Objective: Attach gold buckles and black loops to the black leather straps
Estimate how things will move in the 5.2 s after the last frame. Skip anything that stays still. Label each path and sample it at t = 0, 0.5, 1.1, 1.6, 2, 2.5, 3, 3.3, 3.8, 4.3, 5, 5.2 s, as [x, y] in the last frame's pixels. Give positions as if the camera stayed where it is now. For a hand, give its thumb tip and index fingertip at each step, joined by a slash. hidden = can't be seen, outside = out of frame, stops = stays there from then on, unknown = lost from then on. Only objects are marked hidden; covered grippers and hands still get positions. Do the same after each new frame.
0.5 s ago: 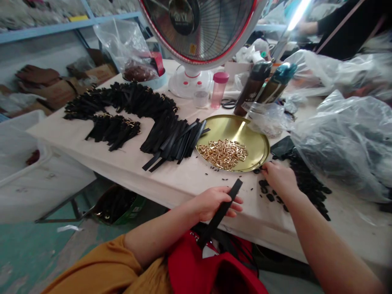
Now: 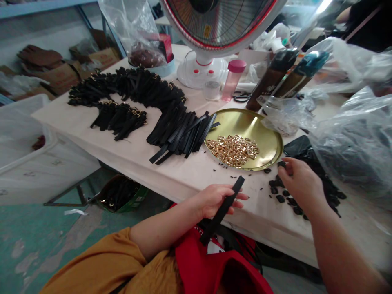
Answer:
black leather strap: [223, 209] [224, 209] [225, 222] [234, 192] [235, 196] [234, 197] [230, 175] [230, 176] [224, 178] [226, 180] [229, 187] [232, 193]
small black loop: [282, 164] [250, 185] [247, 187] [250, 188] [248, 193] [251, 194] hidden hidden hidden hidden hidden hidden
gold buckle: hidden hidden hidden hidden hidden hidden hidden [245, 160] [244, 161] [240, 185] [246, 183] [243, 188]
left hand: [236, 194]/[244, 192] [238, 200]/[246, 189] [237, 209]/[245, 201] [239, 197]/[246, 195] [239, 196]/[238, 202] [238, 202]/[241, 195] [228, 176]/[228, 181] [228, 178]/[228, 183] [231, 182]/[230, 180] [236, 186]/[235, 185] [233, 191]/[232, 196] [234, 197]/[233, 200]
right hand: [277, 168]/[279, 161] [253, 185]/[248, 182] [250, 187]/[245, 184] [254, 189]/[248, 186] [253, 193]/[249, 190] [251, 193]/[248, 191] [246, 161]/[245, 157] [245, 162]/[247, 161] [245, 164]/[245, 165] [236, 190]/[233, 176] [250, 185]/[249, 179] [245, 189]/[241, 183]

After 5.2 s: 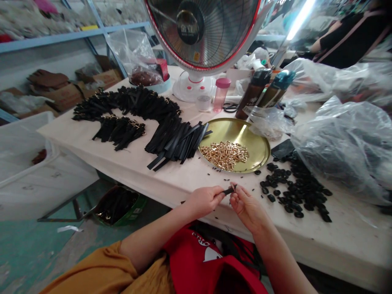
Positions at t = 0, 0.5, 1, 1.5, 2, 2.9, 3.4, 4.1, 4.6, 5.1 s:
black leather strap: [224, 193] [225, 194] [226, 198] [227, 202] [228, 200] [229, 197] [228, 187] [227, 189] [227, 198] [227, 195]
gold buckle: [233, 188] [227, 198] [228, 201] [230, 203] [229, 202] [225, 195] hidden hidden hidden hidden
small black loop: hidden hidden hidden hidden hidden hidden hidden [237, 186] [238, 195] [237, 194]
left hand: [226, 196]/[226, 200] [226, 198]/[222, 205] [225, 202]/[224, 208] [228, 207]/[228, 213] [228, 203]/[227, 209] [233, 201]/[232, 194] [232, 189]/[231, 194] [230, 193]/[228, 198] [228, 201]/[229, 207] [228, 198]/[229, 203]
right hand: [235, 188]/[232, 184] [230, 194]/[231, 197] [230, 198]/[229, 199] [234, 199]/[232, 204] [232, 198]/[232, 205] [234, 201]/[231, 205] [260, 171]/[259, 173] [239, 189]/[240, 188] [241, 193]/[239, 197] [241, 190]/[236, 192]

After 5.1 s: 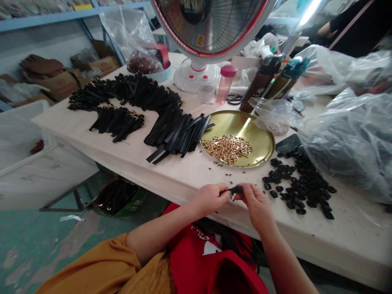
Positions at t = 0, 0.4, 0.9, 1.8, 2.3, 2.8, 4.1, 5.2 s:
black leather strap: [229, 190] [232, 191] [231, 198] [233, 191] [240, 201] [225, 211] [235, 216] [232, 228]
small black loop: hidden hidden hidden hidden hidden hidden [236, 210] [235, 220]
gold buckle: hidden hidden hidden [233, 193] [236, 200] [236, 210] [253, 211] [250, 220]
left hand: [230, 193]/[230, 198] [232, 194]/[233, 197] [232, 196]/[233, 201] [231, 197]/[230, 189] [232, 200]/[232, 206] [230, 209]/[227, 205] [237, 213]/[237, 214] [233, 222]/[227, 231]
right hand: [243, 185]/[238, 187] [244, 186]/[242, 188] [243, 190]/[239, 186] [236, 192]/[233, 193] [246, 197]/[238, 196] [238, 203]/[234, 204] [241, 206]/[240, 209] [239, 216]/[239, 218]

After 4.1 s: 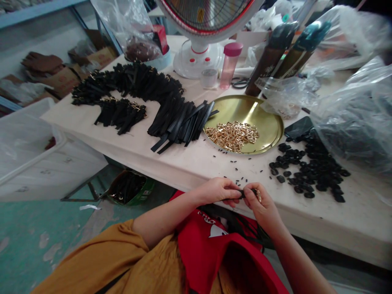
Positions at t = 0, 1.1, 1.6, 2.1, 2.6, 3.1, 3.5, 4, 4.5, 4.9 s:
black leather strap: [239, 194] [237, 203] [237, 204] [234, 195] [238, 206] [239, 202] [238, 199] [229, 173] [229, 171] [227, 169]
small black loop: [241, 194] [239, 203] [239, 204] [239, 195] [241, 205] [241, 202] [242, 200] [241, 176] stops
gold buckle: [258, 194] [255, 203] [255, 202] [257, 205] [260, 208] [255, 207] [253, 191] [251, 178] stops
left hand: [242, 197]/[242, 198] [238, 205]/[232, 213] [235, 202]/[229, 212] [240, 203]/[235, 206] [240, 206]/[232, 217] [241, 208]/[236, 217] [238, 203]/[234, 210] [198, 142]/[197, 137] [170, 118]/[169, 117] [198, 134]/[192, 136]
right hand: [246, 190]/[245, 193] [244, 199]/[244, 202] [243, 200]/[243, 203] unknown

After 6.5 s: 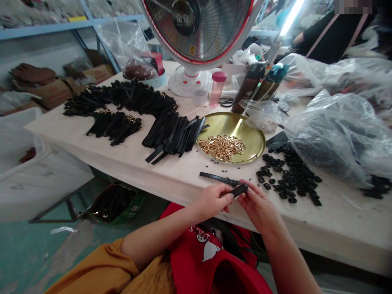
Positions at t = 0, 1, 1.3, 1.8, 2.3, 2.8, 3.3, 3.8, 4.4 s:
black leather strap: [233, 194] [225, 195] [227, 197] [225, 200] [228, 196] [212, 175] [213, 178] [219, 183] [223, 193]
small black loop: [244, 188] [238, 194] [240, 197] [237, 199] [237, 193] hidden hidden hidden hidden
gold buckle: hidden hidden hidden hidden hidden [242, 153] [232, 163] [230, 184] [225, 191]
left hand: [233, 197]/[236, 197] [227, 197]/[226, 201] [226, 199]/[225, 202] [224, 202]/[223, 207] [225, 198]/[231, 191] [217, 169]/[217, 174] [225, 166]/[224, 172] [229, 184]/[225, 189] [224, 197]/[226, 196]
right hand: [246, 189]/[243, 181] [240, 196]/[237, 187] [242, 198]/[241, 192] [237, 200]/[241, 197] [237, 192]/[237, 191] [243, 151]/[242, 153] [235, 169]/[232, 168] [233, 185]/[233, 180] [228, 193]/[227, 190]

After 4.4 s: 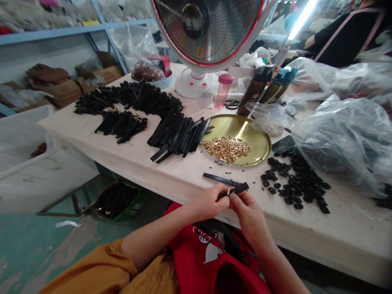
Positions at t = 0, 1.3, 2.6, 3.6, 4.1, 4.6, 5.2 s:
black leather strap: [227, 194] [230, 199] [229, 186] [224, 193] stops
left hand: [228, 199]/[230, 198] [238, 204]/[229, 210] [238, 186]/[235, 191] [235, 192]/[236, 192] [234, 191]/[234, 194] [235, 194]/[233, 199] [234, 193]/[232, 198]
right hand: [232, 195]/[231, 191] [235, 198]/[233, 202] [279, 168]/[279, 167] [251, 185]/[248, 181] [279, 167]/[278, 168] [282, 170]/[279, 169] [280, 157]/[277, 154]

